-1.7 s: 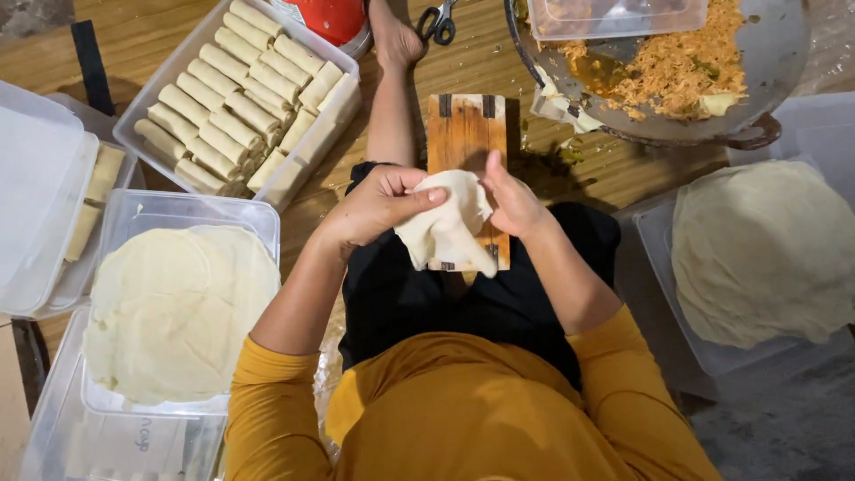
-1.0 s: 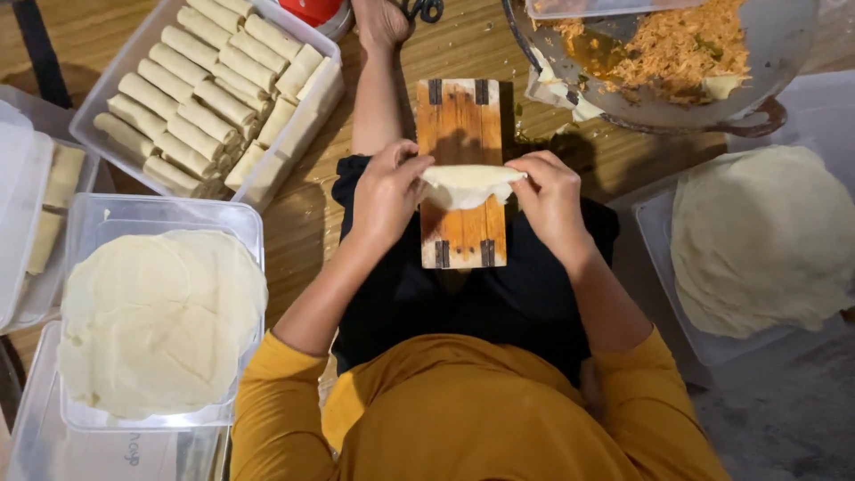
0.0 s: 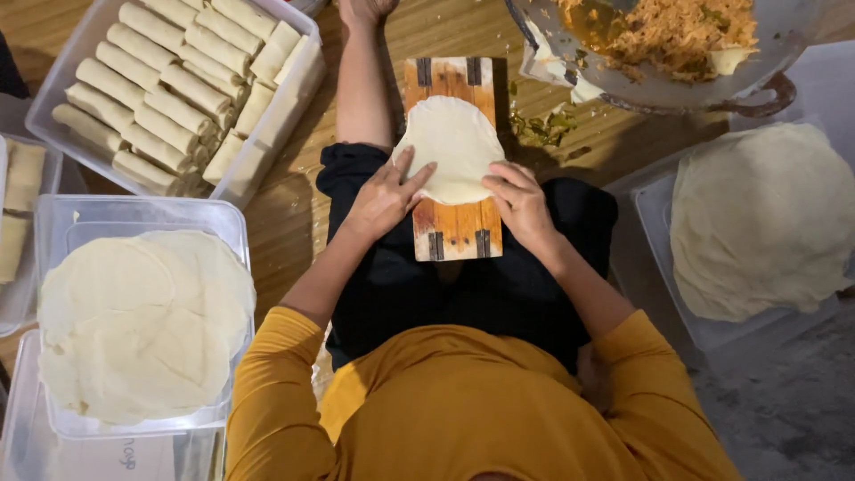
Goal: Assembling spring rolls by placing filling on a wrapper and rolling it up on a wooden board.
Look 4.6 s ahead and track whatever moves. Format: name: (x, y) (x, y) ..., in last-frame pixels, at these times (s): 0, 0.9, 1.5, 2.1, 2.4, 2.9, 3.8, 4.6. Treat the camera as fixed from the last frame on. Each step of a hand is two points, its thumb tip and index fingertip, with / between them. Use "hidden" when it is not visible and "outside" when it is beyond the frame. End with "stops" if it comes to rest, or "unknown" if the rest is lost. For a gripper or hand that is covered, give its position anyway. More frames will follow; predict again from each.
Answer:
pinch of orange shredded filling: hidden hidden (615, 42) (653, 11) (661, 29) (443, 165) (457, 181) (455, 174)
left hand: (427, 190)/(434, 162) (435, 180)/(419, 135) (436, 181)/(418, 141) (437, 183)/(419, 143) (435, 182)/(416, 143) (419, 179)/(412, 159) (456, 183)/(454, 178) (447, 184)/(446, 180)
right hand: (493, 189)/(478, 178) (628, 37)/(639, 23) (634, 43)/(625, 52) (670, 6)/outside (659, 40)/(660, 28) (456, 167)/(442, 161) (461, 183)/(458, 178) (465, 182)/(461, 172)

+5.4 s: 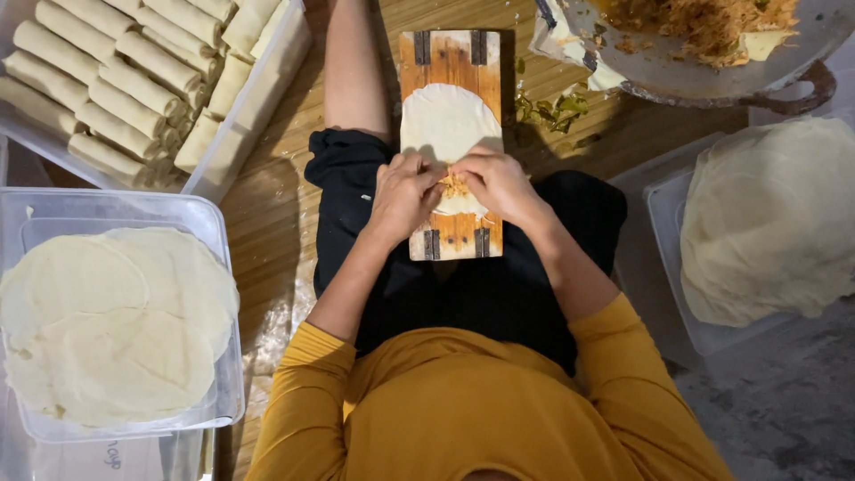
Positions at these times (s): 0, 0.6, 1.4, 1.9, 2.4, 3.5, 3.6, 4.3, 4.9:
left hand: (442, 189)/(443, 180) (458, 192)/(458, 181) (444, 221)/(449, 209) (444, 217)/(447, 220) (453, 207)/(440, 202) (443, 174)/(430, 177) (438, 167)/(423, 173) (477, 207)/(469, 165) (480, 199)/(479, 170)
right hand: (463, 176)/(452, 172) (469, 188)/(469, 186) (601, 120)/(594, 113) (450, 176)/(448, 174) (468, 204)/(470, 200) (476, 167)/(476, 164) (474, 166)/(473, 161) (472, 165)/(472, 156) (487, 225)/(493, 202)

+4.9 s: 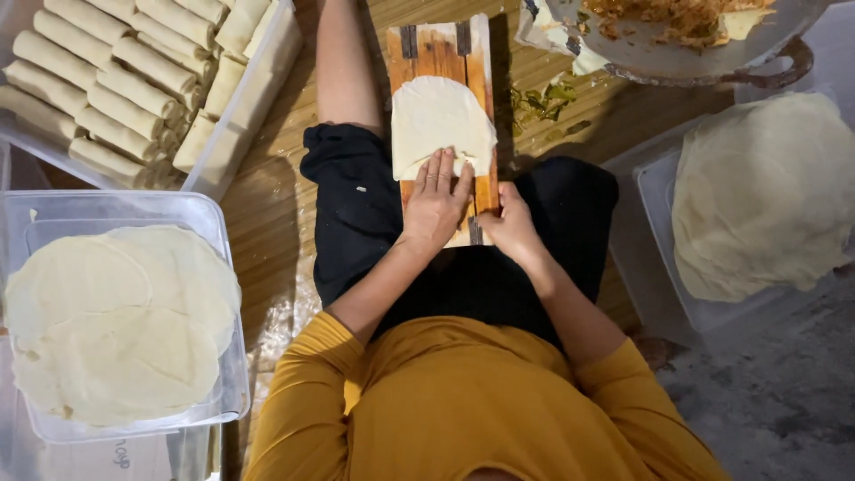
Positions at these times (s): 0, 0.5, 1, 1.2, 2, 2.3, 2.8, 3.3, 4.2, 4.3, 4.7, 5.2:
thin round wrapper (spring roll): (442, 127) (424, 132) (430, 135) (432, 137) (425, 128) (425, 131) (423, 131) (426, 132) (439, 122) stops
left hand: (473, 191)/(470, 162) (445, 193)/(455, 156) (464, 200)/(450, 162) (438, 190)/(403, 149) (429, 173)/(422, 168) (429, 173)/(429, 161) (428, 178)/(433, 162) (443, 180)/(431, 160) (445, 167)/(441, 154) (447, 167)/(441, 156) (444, 176)/(440, 160) (448, 166)/(441, 163)
right hand: (481, 217)/(486, 194) (453, 232)/(479, 200) (497, 209)/(506, 173) (471, 192)/(470, 177) (413, 132)/(419, 115) (421, 127)/(422, 99) (426, 129)/(424, 106) (430, 130)/(432, 126) (458, 155)/(456, 150) (453, 137)/(455, 135) (458, 182)/(460, 158) (459, 180)/(464, 163)

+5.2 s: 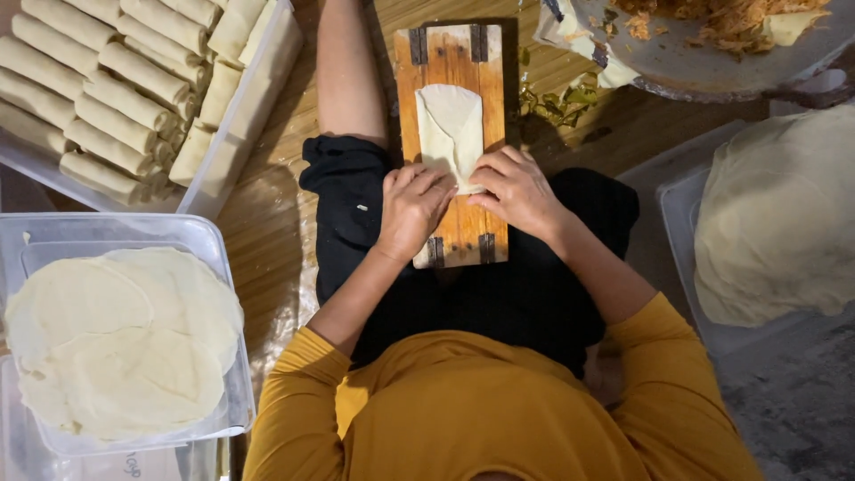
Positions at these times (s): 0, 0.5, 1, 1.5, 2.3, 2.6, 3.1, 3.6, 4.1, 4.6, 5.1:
thin round wrapper (spring roll): (450, 139) (451, 132) (453, 128) (458, 122) (456, 95) (452, 69) (450, 61) (447, 185) (435, 184) (239, 62) (208, 87)
hinged wooden board: (452, 147) (452, 147) (452, 147) (452, 147) (452, 147) (452, 147) (452, 147) (452, 147) (452, 147) (415, 147) (389, 156)
left hand: (459, 188)/(452, 184) (446, 173)/(447, 169) (443, 184)/(436, 155) (446, 140)/(439, 133) (443, 121)/(440, 81) (433, 58)/(423, 29) (431, 69)/(443, 39) (423, 178)/(418, 161) (423, 202)/(413, 176) (341, 178)/(325, 154) (336, 159)/(324, 141)
right hand: (469, 199)/(475, 182) (480, 166)/(478, 162) (468, 185)/(474, 152) (473, 127)/(476, 123) (476, 125)/(471, 80) (470, 67)/(466, 52) (471, 69)/(463, 47) (473, 196)/(478, 171) (449, 199)/(445, 165) (237, 68)/(211, 27) (212, 85)/(200, 88)

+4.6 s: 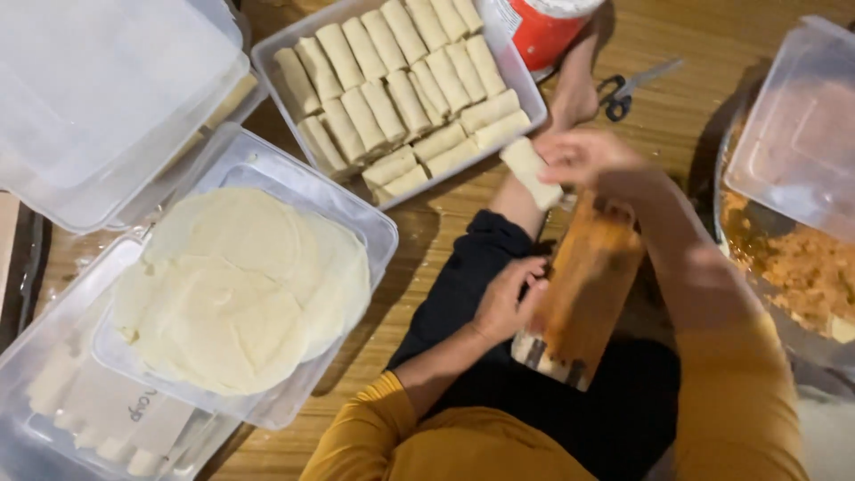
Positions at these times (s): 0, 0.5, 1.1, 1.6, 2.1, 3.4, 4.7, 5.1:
thin round wrapper (spring roll): (532, 172) (449, 161) (432, 107) stops
thin round wrapper: (214, 323) (214, 323) (214, 323) (214, 323) (215, 316) (214, 315) (265, 377) (310, 415)
hinged wooden board: (584, 287) (574, 296) (570, 231) stops
left hand: (543, 284)/(542, 261) (545, 269)/(547, 252) (442, 318)/(446, 306) (185, 300)/(136, 287) (192, 297)/(150, 285) (189, 307)/(166, 305) (299, 429)/(294, 420) (287, 439)/(288, 444)
right hand: (542, 181)/(538, 146) (456, 155)/(443, 150) (375, 210)/(380, 203) (300, 335)/(281, 314) (303, 346)/(292, 349) (303, 338)/(292, 337) (306, 340)/(288, 337) (312, 385)/(303, 373)

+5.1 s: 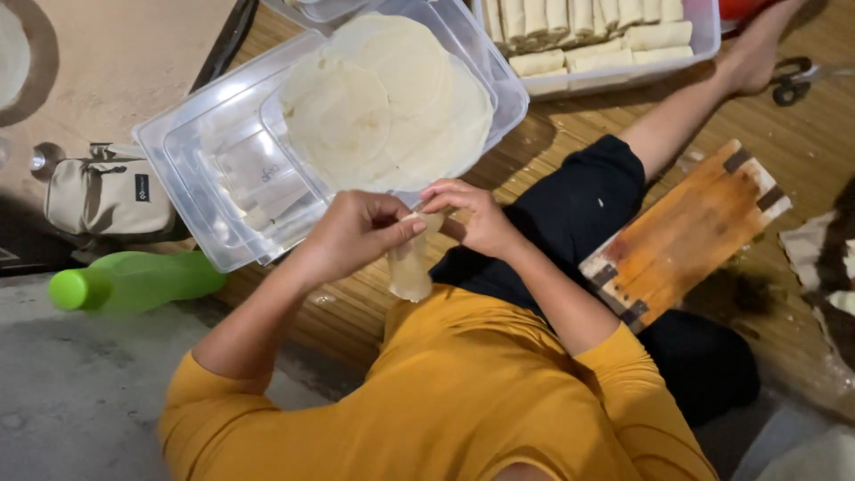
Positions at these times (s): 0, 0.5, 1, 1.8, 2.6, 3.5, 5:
thin round wrapper: (412, 254) (576, 251) (673, 297) (776, 324) (769, 273) (737, 256) (755, 302)
left hand: (419, 229)/(413, 238) (563, 227)/(552, 224) (645, 276)/(672, 270) (794, 326)/(797, 315) (770, 236)/(773, 230) (700, 264)/(725, 253) (841, 293)/(854, 270)
right hand: (428, 226)/(425, 212) (622, 252)/(618, 242) (754, 320)/(736, 313) (843, 364)/outside (848, 313)/(853, 294) (745, 309)/(753, 294) (830, 306)/(812, 303)

